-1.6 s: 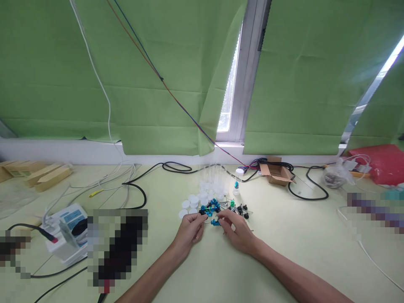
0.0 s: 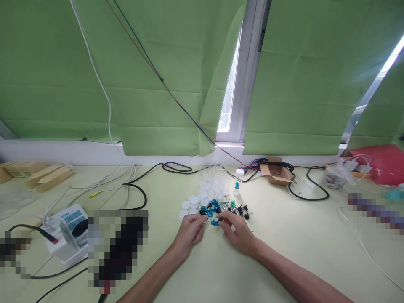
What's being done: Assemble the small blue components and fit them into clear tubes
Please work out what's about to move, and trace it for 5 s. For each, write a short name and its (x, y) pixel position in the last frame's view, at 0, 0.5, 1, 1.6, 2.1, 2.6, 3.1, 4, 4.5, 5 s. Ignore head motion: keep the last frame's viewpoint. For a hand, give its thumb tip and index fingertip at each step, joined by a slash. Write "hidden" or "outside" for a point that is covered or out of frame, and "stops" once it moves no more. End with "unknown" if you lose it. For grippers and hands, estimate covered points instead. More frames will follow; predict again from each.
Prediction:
small blue component with wire leads: (215, 223) (215, 222) (215, 222) (215, 222) (216, 221) (218, 215) (216, 224) (217, 225) (216, 225) (211, 228)
left hand: (209, 214)/(197, 228) (208, 214)/(196, 228) (208, 214)/(197, 229) (208, 215)/(197, 230) (209, 214)/(198, 228) (207, 211)/(204, 216) (213, 217)/(215, 236) (216, 221)/(213, 234) (215, 221)/(213, 234) (214, 227)/(203, 234)

